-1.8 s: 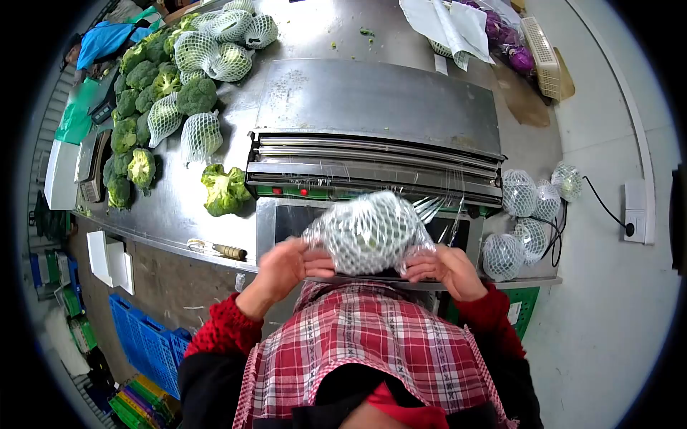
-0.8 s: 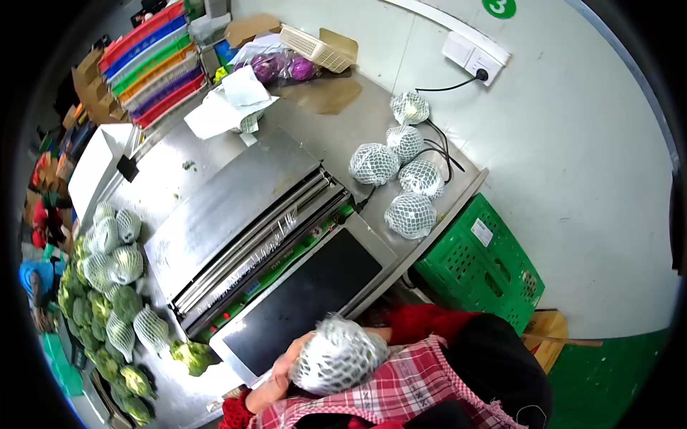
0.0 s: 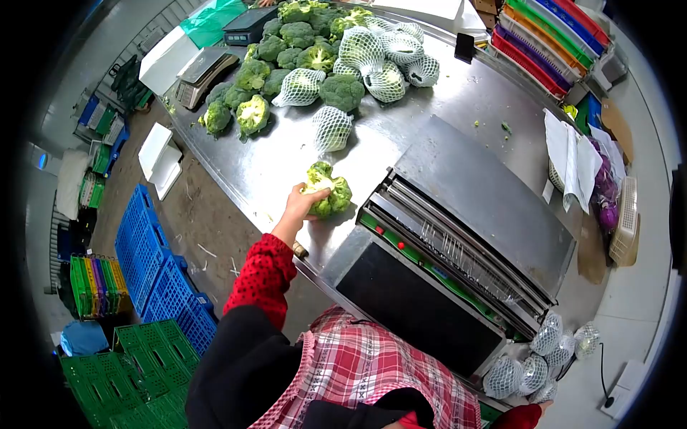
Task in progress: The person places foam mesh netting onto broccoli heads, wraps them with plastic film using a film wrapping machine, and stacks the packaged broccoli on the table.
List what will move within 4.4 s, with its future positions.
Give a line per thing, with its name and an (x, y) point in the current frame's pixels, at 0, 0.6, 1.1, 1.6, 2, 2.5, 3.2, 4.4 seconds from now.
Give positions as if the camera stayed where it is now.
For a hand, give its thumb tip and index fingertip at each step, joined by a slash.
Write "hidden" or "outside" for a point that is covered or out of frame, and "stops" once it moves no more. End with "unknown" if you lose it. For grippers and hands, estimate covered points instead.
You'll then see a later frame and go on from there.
broccoli in white foam net: (332, 129) (331, 121) (427, 106) (548, 202) (548, 202) (500, 197) (452, 319) (394, 414)
left hand: (328, 191)/(305, 186) (333, 140)/(320, 110) (403, 101)/(404, 99) (444, 201)/(426, 188) (399, 237)/(386, 246) (472, 178)/(490, 161) (414, 303)/(421, 298) (423, 344)/(427, 363)
right hand: (557, 397)/(549, 405) (578, 321)/(596, 312) (494, 190)/(514, 153) (539, 280)/(546, 279) (519, 316)/(514, 334) (535, 200)/(535, 189) (456, 344)/(472, 312) (432, 371)/(446, 370)

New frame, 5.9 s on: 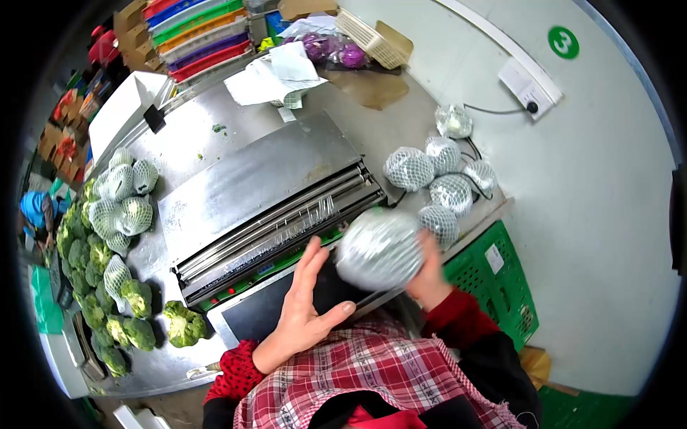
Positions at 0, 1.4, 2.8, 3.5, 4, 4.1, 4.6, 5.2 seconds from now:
broccoli in white foam net: (379, 250) (440, 151) (481, 149) stops
broccoli in white foam net: (107, 218) (101, 221) (224, 204) (235, 200) (261, 299) (281, 317) (311, 346) (310, 367)
left hand: (342, 305)/(324, 257) (99, 213)/(89, 225) (212, 264)/(207, 277) (197, 201)/(195, 172) (243, 321)/(226, 277) (260, 340)/(254, 315) (245, 370)/(254, 379) (368, 396)/(388, 349)
right hand: (426, 229)/(397, 222) (363, 162)/(370, 153) (316, 204)/(332, 204) (265, 178)/(243, 163) (308, 297)/(280, 259) (320, 309)/(313, 298) (376, 303)/(379, 319) (321, 326)/(319, 318)

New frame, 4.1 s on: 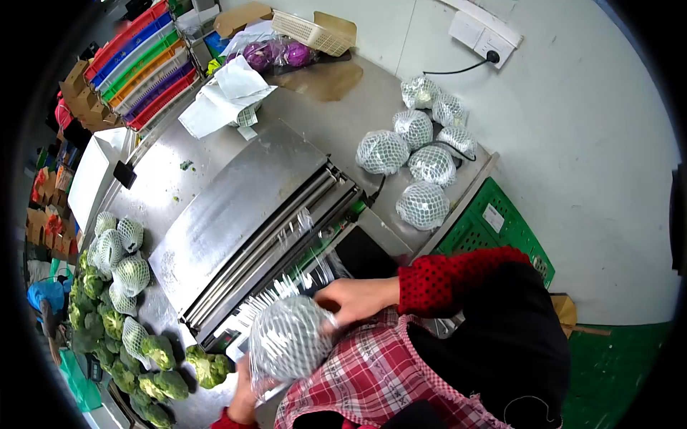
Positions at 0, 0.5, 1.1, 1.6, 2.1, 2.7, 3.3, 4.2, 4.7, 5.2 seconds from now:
film-wrapped netted broccoli: (456, 143) (456, 143) (456, 143) (463, 133) (462, 144) (467, 132) (467, 132) (467, 132) (473, 134) (460, 137)
broccoli in white foam net: (449, 110) (449, 110) (449, 110) (449, 110) (449, 110) (466, 107) (498, 140) (497, 206) (492, 220) (492, 221)
broccoli in white foam net: (290, 338) (330, 355) (332, 377) (391, 227) (359, 120) stops
small film-wrapped netted broccoli: (419, 92) (419, 92) (419, 92) (419, 92) (419, 92) (419, 92) (414, 94) (383, 80) stops
left hand: (275, 367)/(264, 343) (275, 394)/(286, 400) (384, 405)/(391, 356) (412, 201)/(376, 179) (362, 92)/(345, 103) (384, 94)/(368, 79) (415, 103)/(409, 75) (466, 126)/(454, 95) (463, 151)/(467, 128) (420, 140)/(405, 111)
right hand: (321, 325)/(313, 314) (379, 300)/(386, 315) (335, 333)/(331, 325) (465, 142)/(476, 124) (474, 139)/(474, 131) (468, 109)/(477, 98) (527, 137)/(499, 119) (524, 191)/(493, 179) (520, 199)/(486, 189) (517, 201)/(485, 190)

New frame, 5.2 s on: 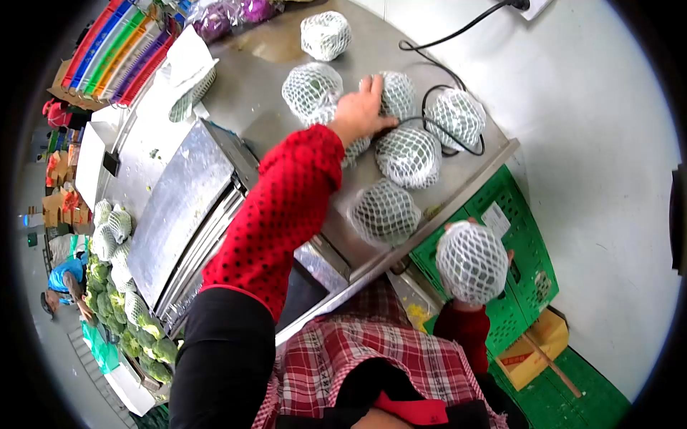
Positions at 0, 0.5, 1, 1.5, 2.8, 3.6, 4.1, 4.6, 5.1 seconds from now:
broccoli in white foam net: (471, 263) (351, 273) (188, 349) (179, 390) (151, 384) (157, 390) (136, 378) stops
left hand: (392, 120)/(372, 77) (322, 289)/(322, 206) (195, 379)/(169, 346) (179, 404)/(175, 395) (132, 386)/(129, 384) (124, 368)/(129, 370) (146, 400)/(150, 400) outside/(158, 428) (171, 428)/(169, 419)
right hand: (516, 249)/(471, 219) (395, 320)/(407, 185) (181, 379)/(168, 325) (184, 410)/(165, 385) (139, 383)/(145, 377) (141, 390)/(147, 380) (138, 390)/(126, 379) (170, 416)/(180, 414) (180, 423)/(176, 418)

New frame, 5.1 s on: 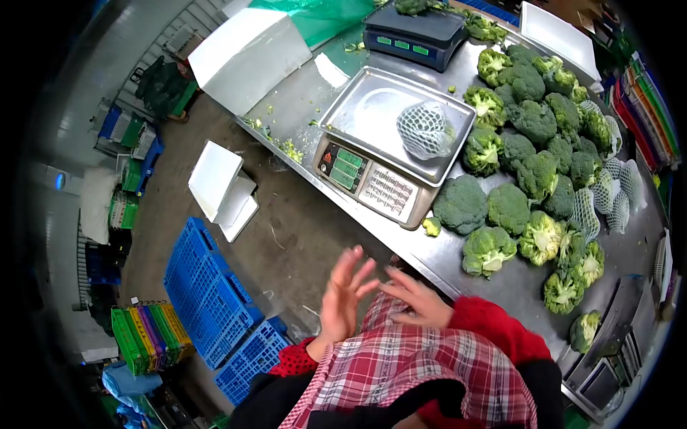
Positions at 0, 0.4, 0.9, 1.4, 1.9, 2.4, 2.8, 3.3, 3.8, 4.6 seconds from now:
broccoli in white foam net: (426, 130) (426, 130) (429, 136) (606, 396) hidden hidden hidden hidden hidden hidden
broccoli in white foam net: (604, 193) (604, 193) (604, 193) (604, 193) (604, 193) (607, 193) (605, 200) (656, 319) (649, 332) (649, 332)
left hand: (343, 288)/(360, 261) (389, 321)/(406, 320) (428, 114)/(427, 110) (599, 404)/(624, 382) (616, 332)/(619, 319) (615, 197)/(601, 182) (609, 200)/(603, 188) unknown
right hand: (396, 319)/(387, 291) (502, 364)/(501, 358) (500, 398)/(499, 392) (606, 417)/(613, 400) unknown

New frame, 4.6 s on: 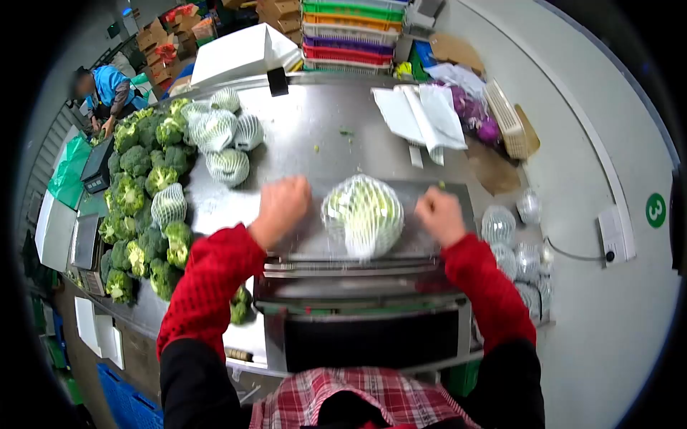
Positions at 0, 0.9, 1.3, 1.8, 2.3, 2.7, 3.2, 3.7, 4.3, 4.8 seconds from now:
broccoli in white foam net: (363, 216) (360, 353) (348, 356) (333, 395) (343, 418) (377, 416) (489, 337) hidden hidden hidden
broccoli in white foam net: (228, 166) (228, 166) (228, 166) (228, 166) (228, 166) (228, 166) (228, 166) (232, 167) (355, 217) (384, 201)
left hand: (299, 183)/(293, 188) (321, 367)/(327, 348) (299, 384)/(299, 362) (226, 378)/(237, 390) (348, 392)/(339, 372) outside/(377, 400) (424, 371)/(443, 312) (228, 165)/(212, 168) (353, 253)/(319, 214) (303, 283)/(287, 291)
right hand: (426, 197)/(428, 201) (397, 362)/(388, 347) (387, 377)/(387, 359) (407, 376)/(407, 385) (344, 390)/(338, 387) (368, 411)/(357, 403) (510, 297)/(500, 290) (551, 270)/(542, 274) (362, 214)/(383, 171) (431, 278)/(442, 284)

